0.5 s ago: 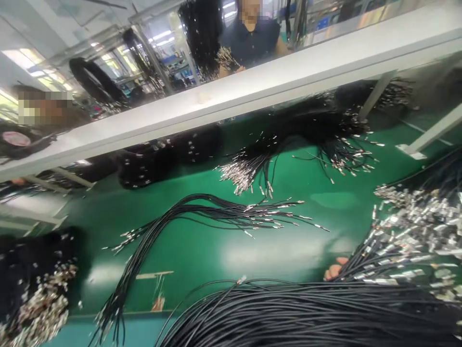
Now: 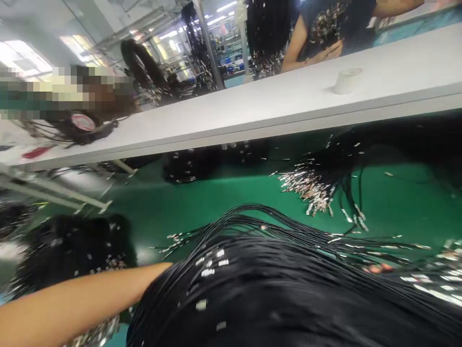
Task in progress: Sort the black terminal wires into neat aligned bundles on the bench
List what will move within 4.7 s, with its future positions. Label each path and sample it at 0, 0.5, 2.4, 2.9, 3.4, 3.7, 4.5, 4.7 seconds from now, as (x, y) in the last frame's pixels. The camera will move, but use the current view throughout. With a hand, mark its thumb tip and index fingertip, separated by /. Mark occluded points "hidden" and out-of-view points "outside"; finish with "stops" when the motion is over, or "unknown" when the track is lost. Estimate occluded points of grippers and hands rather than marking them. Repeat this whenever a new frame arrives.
large bundle of black terminal wires: hidden (274, 227) (289, 208) stops
small bundle of black terminal wires: (242, 215) hidden (303, 236) (338, 277) (334, 271) (311, 267) (342, 309) outside

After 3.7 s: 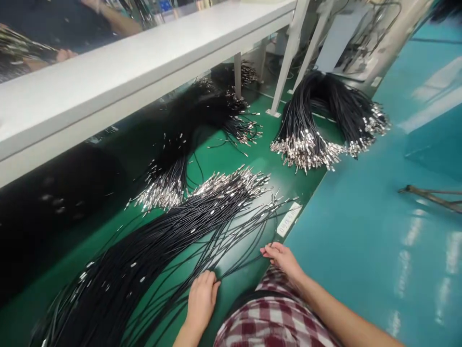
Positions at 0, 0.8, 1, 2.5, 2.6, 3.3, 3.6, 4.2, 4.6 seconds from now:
small bundle of black terminal wires: (202, 270) (231, 276) (250, 280) (264, 264) (266, 262) (268, 267) (256, 283) (261, 283) (274, 271)
left hand: (216, 279)/(215, 285) (279, 256)/(281, 254) (285, 248)/(279, 246) (284, 250)/(282, 256) (281, 243)/(280, 244) (291, 252)/(292, 261) (239, 307)/(235, 315) (252, 260)/(250, 258) (286, 230)/(286, 236)
right hand: (263, 244)/(267, 250) (292, 234)/(292, 237) (287, 216)/(284, 216) (309, 216)/(297, 219) (306, 217)/(295, 215) (302, 225)/(295, 233) (324, 221)/(324, 235) (300, 225)/(298, 233) (305, 222)/(295, 224)

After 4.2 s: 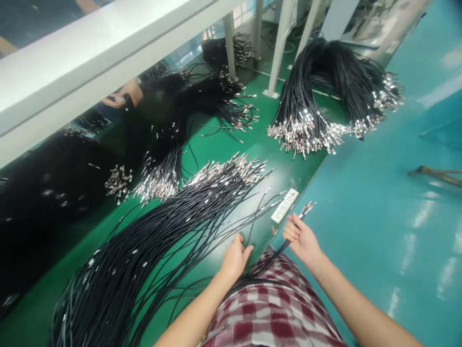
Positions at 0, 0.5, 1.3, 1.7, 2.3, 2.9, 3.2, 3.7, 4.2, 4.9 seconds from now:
small bundle of black terminal wires: (256, 268) (273, 255) (270, 261) (270, 257) (265, 264) (267, 259) (263, 266) (251, 273) (253, 265) (250, 273)
left hand: (247, 247)/(245, 245) (280, 218)/(280, 223) (256, 227)/(257, 228) (266, 239)/(264, 241) (261, 232)/(261, 236) (258, 223)/(259, 225) (266, 250)/(268, 252) (214, 235)/(216, 236) (230, 284)/(237, 279) (221, 243)/(222, 246)
right hand: (294, 213)/(292, 221) (299, 210)/(289, 212) (299, 212)/(293, 218) (293, 213)/(286, 216) (297, 218)/(291, 227) (290, 216)/(287, 228) (287, 217)/(284, 224) (289, 215)/(293, 233) (283, 209)/(276, 213) (286, 218)/(290, 233)

